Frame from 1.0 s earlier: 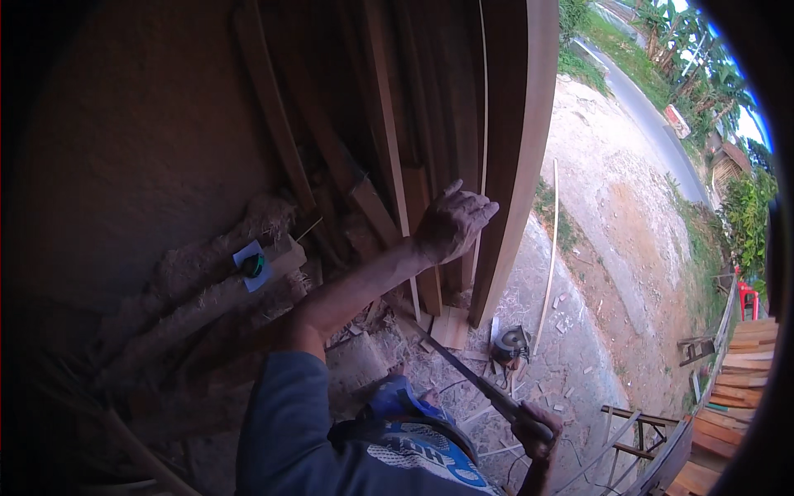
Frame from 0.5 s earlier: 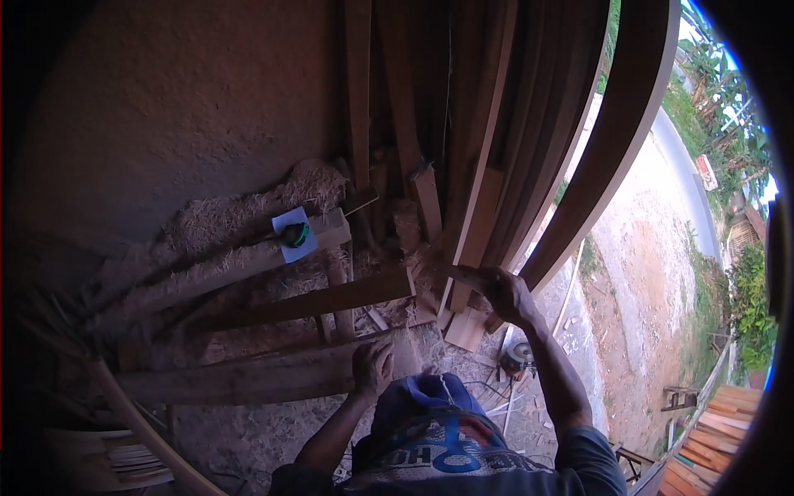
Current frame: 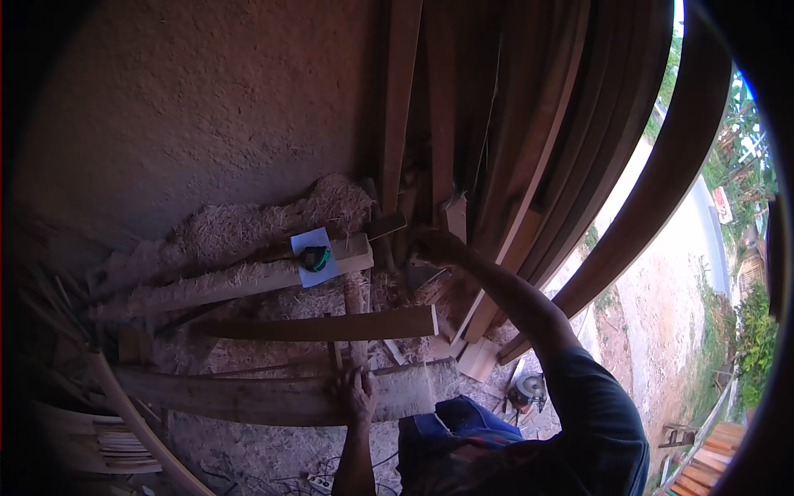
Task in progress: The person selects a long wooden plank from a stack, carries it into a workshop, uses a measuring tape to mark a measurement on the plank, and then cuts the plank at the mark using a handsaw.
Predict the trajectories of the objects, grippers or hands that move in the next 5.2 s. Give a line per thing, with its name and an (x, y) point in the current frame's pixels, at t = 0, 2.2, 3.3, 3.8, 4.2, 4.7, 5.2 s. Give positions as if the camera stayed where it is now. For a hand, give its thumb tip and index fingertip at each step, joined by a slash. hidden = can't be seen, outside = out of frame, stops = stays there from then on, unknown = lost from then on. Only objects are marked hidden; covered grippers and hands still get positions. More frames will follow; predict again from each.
wide pinkish wooden board: hidden (132, 463) (142, 459) (128, 456) (112, 438) (108, 430) (96, 435)
wide orange-brown wooden board: hidden (138, 425) (138, 425) (138, 425) (138, 425) (138, 425) (121, 423)
left hand: (368, 375)/(360, 369) (179, 490)/(178, 487) (187, 467)/(182, 454) (168, 460)/(162, 446) (163, 455)/(160, 439) (161, 447)/(164, 439) (149, 452)/(150, 445)
right hand: (417, 254)/(415, 242) (151, 410)/(144, 406) (103, 335)/(102, 322) (89, 334)/(87, 321) (78, 324)/(78, 312) (81, 322)/(82, 312) (68, 331)/(67, 320)

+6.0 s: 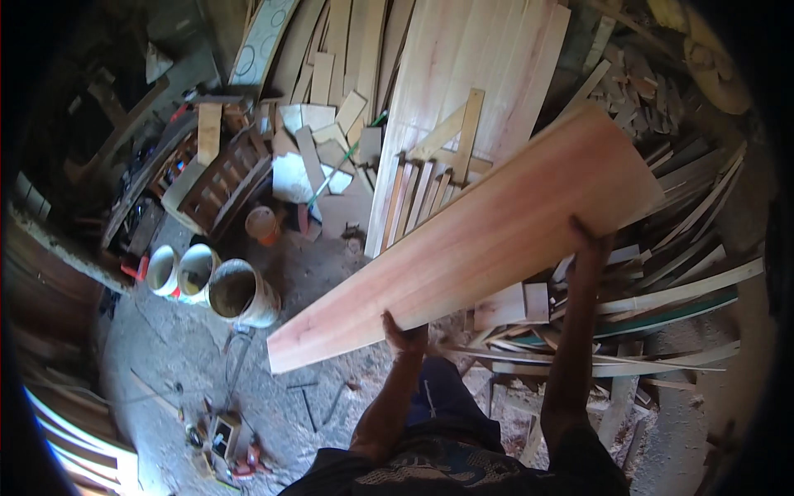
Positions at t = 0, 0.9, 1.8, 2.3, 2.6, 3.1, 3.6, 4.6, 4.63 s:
wide pinkish wooden board: (469, 252) (400, 145) (390, 178) hidden hidden hidden hidden (308, 375) (308, 375)
left hand: (383, 315)/(395, 298) (353, 235)/(362, 228) (357, 228)/(378, 226) (454, 264)/(443, 277) (479, 364)/(467, 363) outside outside outside outside
right hand: (574, 217)/(597, 198) (448, 121)/(455, 117) (431, 216)/(445, 214) (410, 422)/(412, 430) (371, 449)/(368, 450) outside outside outside outside

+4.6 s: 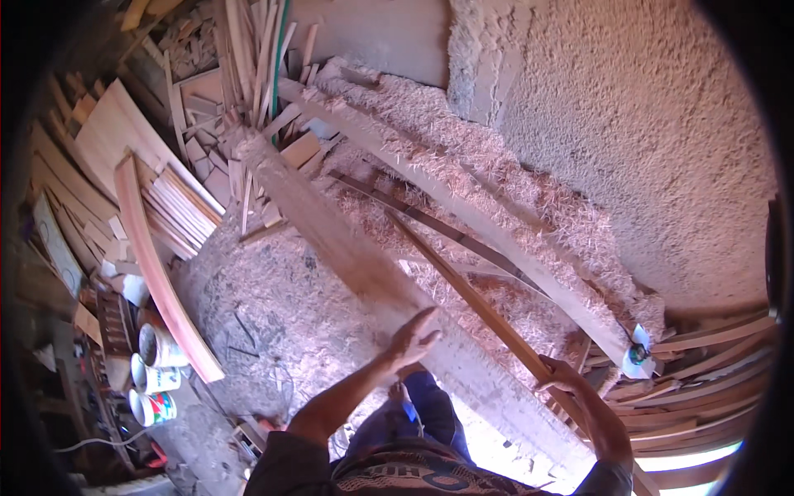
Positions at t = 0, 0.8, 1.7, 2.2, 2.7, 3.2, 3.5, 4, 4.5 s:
long yellowish wooden plank: (496, 322) (414, 322) (434, 375) (457, 401) (411, 450) (460, 386) (466, 348) (432, 348) (442, 364)
left hand: (440, 334)/(436, 309) (468, 387)/(457, 377) (414, 368)/(423, 349) (377, 349)/(388, 330) outside/(426, 471) (406, 347)/(420, 334) (455, 364)/(461, 354) (451, 348)/(421, 341) (393, 341)/(372, 335)
right hand: (542, 383)/(550, 351) (529, 432)/(518, 420) (524, 449)/(492, 436) (547, 472)/(523, 451) (485, 435)/(464, 395) (546, 459)/(531, 418) (522, 455)/(533, 419) (512, 451)/(526, 415) (495, 488)/(489, 485)

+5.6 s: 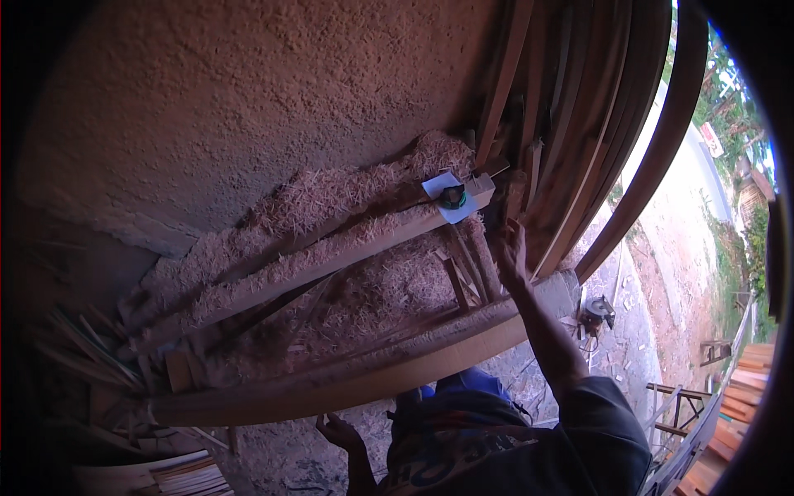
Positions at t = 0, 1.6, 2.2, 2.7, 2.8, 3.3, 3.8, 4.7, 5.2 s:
green and black tape measure: (453, 197) (604, 437) outside outside outside hidden hidden hidden hidden
white sheet of paper: (457, 212) (607, 426) (645, 495) outside outside hidden hidden hidden hidden
long thin wooden straightedge strip: (403, 201) hidden hidden hidden hidden hidden hidden (338, 237) (330, 250)
left hand: (328, 414)/(322, 414) (575, 398)/(578, 392) (635, 423)/(636, 421) (628, 461)/(625, 462) (623, 466)/(620, 467) (498, 491)/(487, 495) (382, 455)/(370, 451) (372, 385)/(337, 359) (374, 387)/(342, 363)
right hand: (491, 237)/(496, 222) (600, 426)/(600, 425) outside outside outside (427, 403)/(413, 401) (393, 365)/(383, 361) (390, 213)/(393, 204) (388, 222)/(387, 215)

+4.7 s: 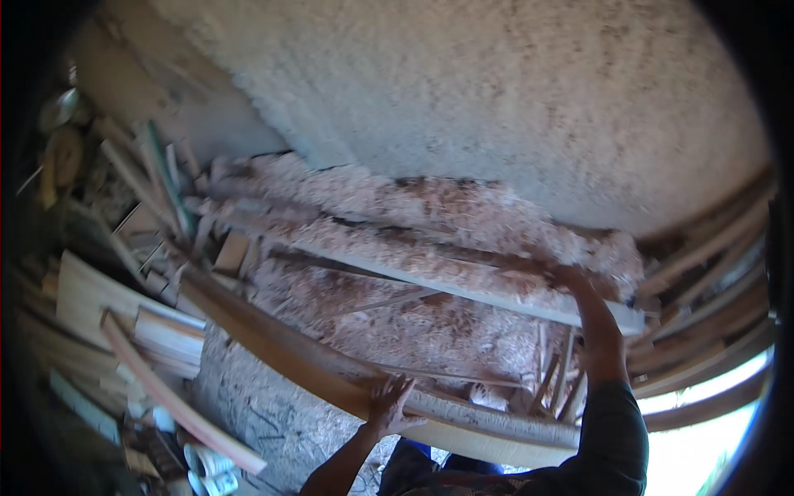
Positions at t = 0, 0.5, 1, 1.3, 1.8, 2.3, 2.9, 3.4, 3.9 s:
long thin wooden straightedge strip: (484, 259) (465, 261) (489, 259) (515, 221) (514, 238) (453, 238) (378, 324) (334, 359) (337, 369)
left hand: (424, 422)/(412, 379) (424, 424)/(412, 383) (424, 424)/(411, 384) (429, 390)/(412, 359) (478, 218)/(489, 228) (502, 237)/(493, 241) (436, 345)/(415, 334) (381, 386)/(374, 375) (372, 395)/(365, 382)
right hand: (546, 276)/(552, 269) (534, 279)/(536, 271) (542, 258)/(546, 250) (592, 217)/(596, 211) (649, 246)/(654, 240) (636, 307)/(637, 295) (567, 404)/(565, 393) (524, 440)/(528, 432) (523, 441)/(515, 440)

